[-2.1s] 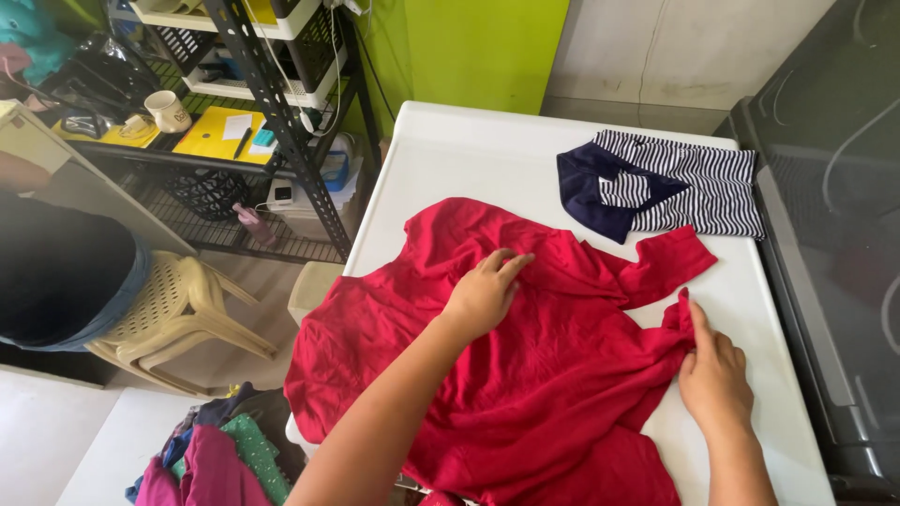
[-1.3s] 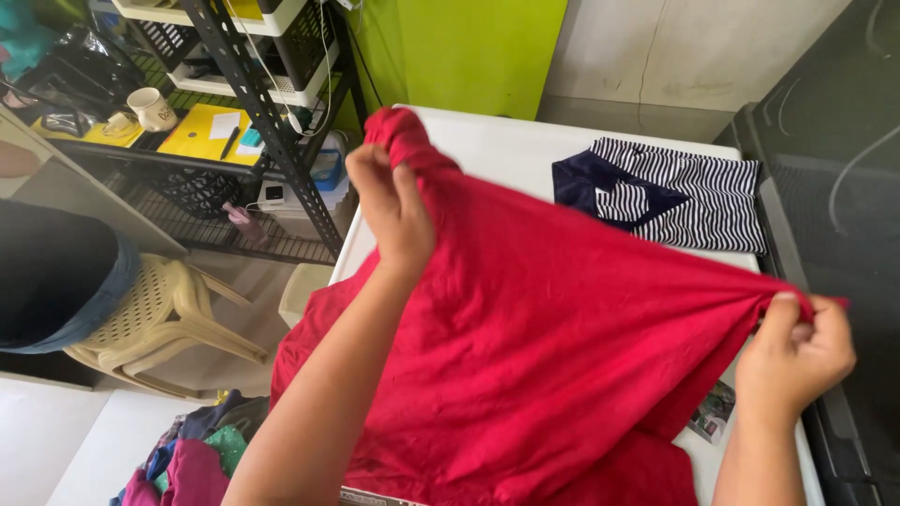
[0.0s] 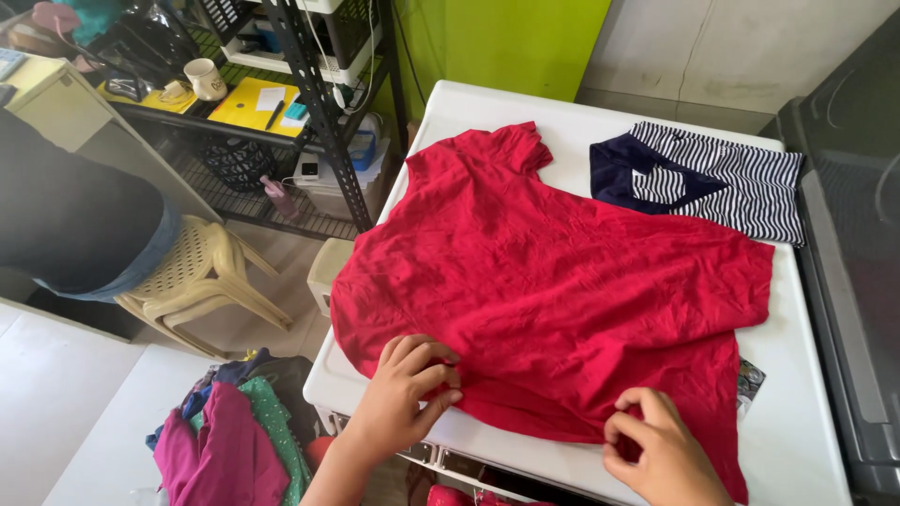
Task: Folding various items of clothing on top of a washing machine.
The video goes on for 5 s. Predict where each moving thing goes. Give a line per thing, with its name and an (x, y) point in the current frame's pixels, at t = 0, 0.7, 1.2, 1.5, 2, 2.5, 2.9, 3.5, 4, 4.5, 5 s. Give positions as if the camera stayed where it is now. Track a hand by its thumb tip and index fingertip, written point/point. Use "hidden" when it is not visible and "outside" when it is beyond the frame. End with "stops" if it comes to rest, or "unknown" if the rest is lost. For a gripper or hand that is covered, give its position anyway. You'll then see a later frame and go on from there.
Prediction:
red long-sleeved shirt: (548, 302) (548, 297) (552, 298) (556, 297) (554, 321) (557, 321) (560, 313) (566, 288) (563, 282) (563, 292) (560, 293)
left hand: (460, 389)/(452, 385) (418, 389)/(428, 372) (430, 354)/(402, 349) (402, 321)/(385, 345) (436, 390)/(418, 392) (445, 207)/(444, 203) (468, 191)/(456, 178) (477, 250)/(464, 223) (499, 357)/(513, 352) (451, 423)/(448, 359) (473, 419)/(475, 368)
right hand: (611, 445)/(613, 441) (648, 428)/(655, 430) (660, 334)/(639, 286) (617, 427)/(617, 419) (668, 411)/(654, 405) (705, 263)/(700, 249) (707, 245)/(710, 246) (666, 295)/(680, 263) (581, 420)/(576, 382) (640, 450)/(627, 428) (534, 360)/(543, 347)

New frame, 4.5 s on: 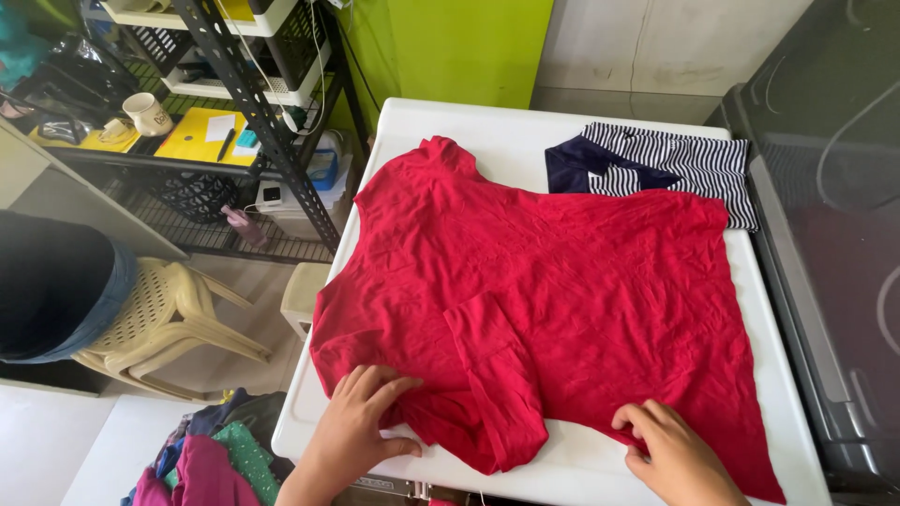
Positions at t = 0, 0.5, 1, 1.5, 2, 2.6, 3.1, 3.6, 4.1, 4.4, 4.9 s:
red long-sleeved shirt: (537, 302) (533, 304) (531, 300) (531, 297) (534, 261) (534, 271) (530, 270) stops
left hand: (434, 454)/(425, 386) (457, 445)/(455, 391) (418, 432)/(414, 391) (386, 391)/(394, 380) (387, 298)/(392, 291) (424, 262)/(421, 254) (393, 285)/(371, 280) (378, 247)/(372, 252) (444, 265)/(443, 240) (460, 267)/(457, 248) (459, 269)/(460, 255)
right hand: (629, 454)/(614, 432) (515, 375)/(523, 360) (648, 470)/(635, 450) (678, 443)/(673, 431) (705, 325)/(690, 317) (660, 310)/(658, 301) (498, 391)/(503, 357) (579, 316)/(576, 299) (668, 309)/(659, 286) (648, 346)/(638, 327) (648, 354)/(650, 320)

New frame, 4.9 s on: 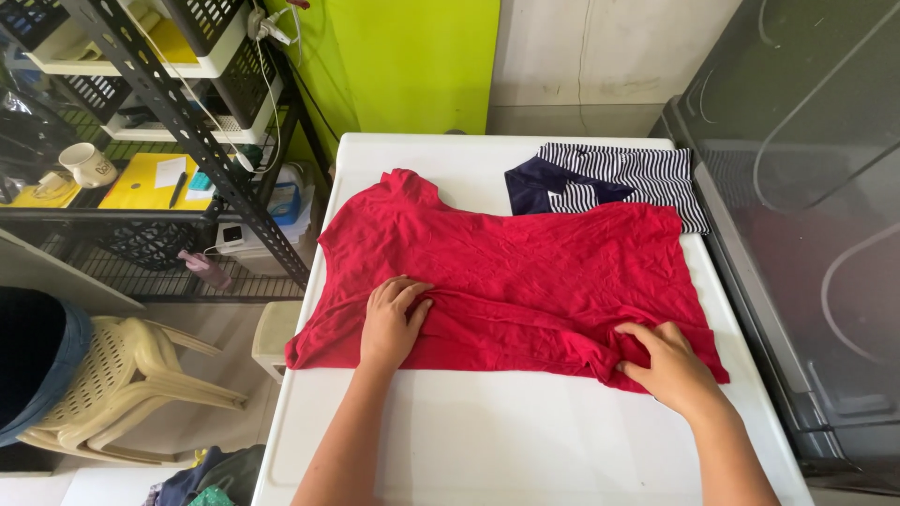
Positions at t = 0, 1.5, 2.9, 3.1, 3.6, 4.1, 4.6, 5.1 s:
left hand: (429, 302)/(429, 287) (413, 317)/(414, 286) (424, 347)/(432, 343) (427, 346)/(429, 340) (425, 347)/(428, 341) (425, 348)/(427, 341) (425, 349)/(427, 342) (421, 341)/(424, 334)
right hand: (622, 367)/(621, 332) (665, 326)/(662, 318) (681, 362)/(641, 327) (674, 357)/(644, 325) (681, 343)/(682, 329) (682, 339)/(664, 322) (672, 341)/(669, 334) (663, 309)/(660, 288)

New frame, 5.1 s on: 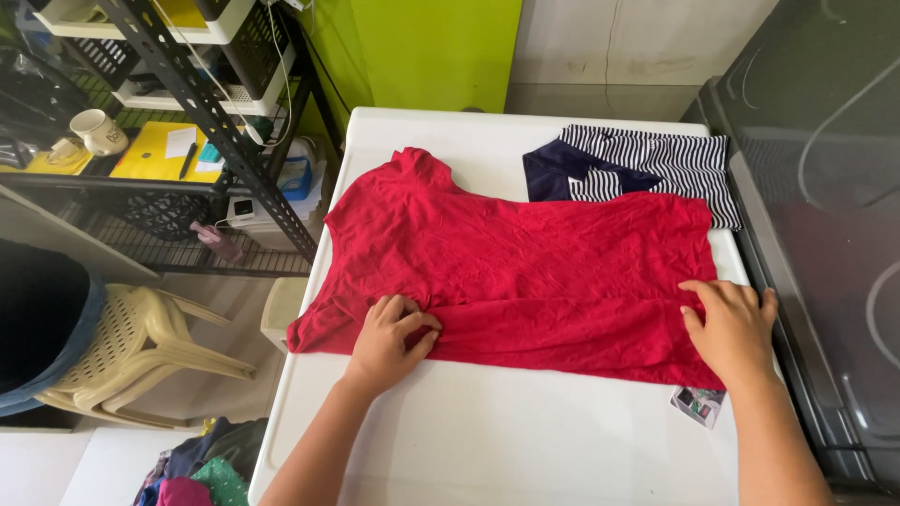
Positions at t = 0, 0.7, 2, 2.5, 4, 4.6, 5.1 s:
red long-sleeved shirt: (513, 281) (520, 293) (508, 306) (519, 311) (513, 310) (518, 310) (520, 310)
left hand: (432, 330)/(435, 323) (404, 172)/(383, 151) (409, 322)/(363, 262) (417, 322)/(366, 261) (423, 321)/(402, 275) (418, 324)/(416, 295) (416, 322)/(417, 297)
right hand: (686, 308)/(685, 286) (638, 220)/(629, 200) (584, 301)/(569, 284) (436, 233)/(449, 214) (578, 282)/(559, 250) (716, 317)/(739, 280) (728, 358)/(764, 321)

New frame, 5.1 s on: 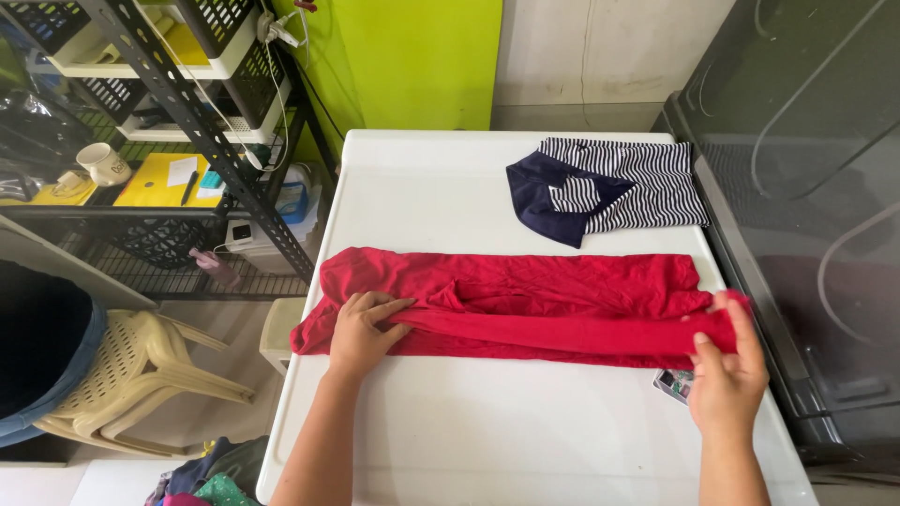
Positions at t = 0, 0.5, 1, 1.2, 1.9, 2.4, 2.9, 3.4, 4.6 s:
red long-sleeved shirt: (506, 306) (511, 310) (515, 308) (514, 308) (514, 308) (512, 314) (509, 317) (515, 330) (478, 318)
left hand: (408, 325)/(409, 300) (430, 333)/(425, 301) (464, 334)/(461, 324) (462, 328)/(462, 322) (439, 308)/(444, 306) (429, 272)/(427, 259) (469, 321)/(439, 278) (475, 337)/(441, 292) (358, 323)/(344, 294)
right hand: (700, 340)/(728, 303) (687, 369)/(679, 328) (710, 339)/(713, 320) (699, 344)/(709, 318) (748, 337)/(757, 332) (687, 296)/(698, 271) (615, 305)/(629, 280) (645, 314)/(645, 289) (581, 263)/(603, 240)

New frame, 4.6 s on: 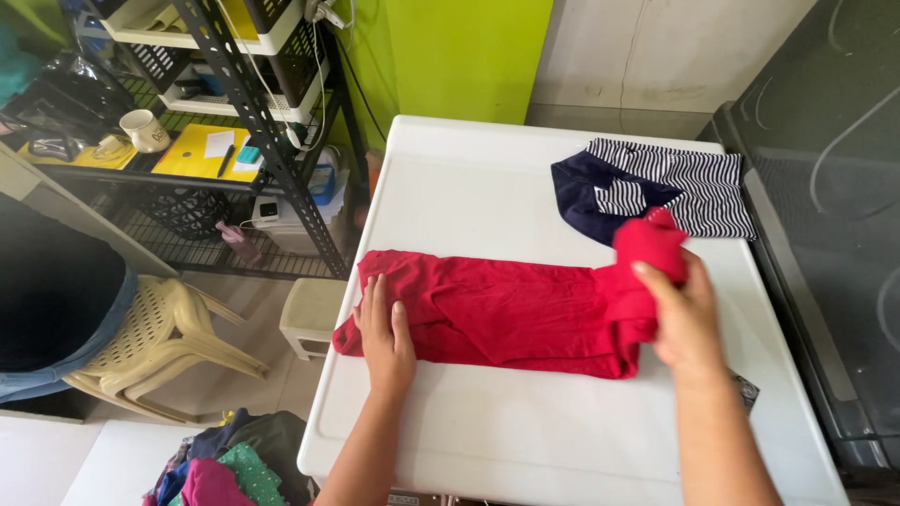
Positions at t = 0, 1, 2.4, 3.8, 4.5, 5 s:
red long-sleeved shirt: (520, 312) (447, 309) (481, 312) (656, 306) (674, 159) (678, 176)
left hand: (399, 306)/(385, 276) (382, 331)/(380, 282) (535, 344)/(543, 332) (560, 305)/(564, 297) (614, 199)/(582, 163) (575, 271)/(574, 229)
right hand: (634, 265)/(656, 244) (505, 339)/(516, 301) (555, 368)/(552, 322) (725, 294)/(705, 290) (710, 198)/(728, 174) (637, 269)/(651, 237)

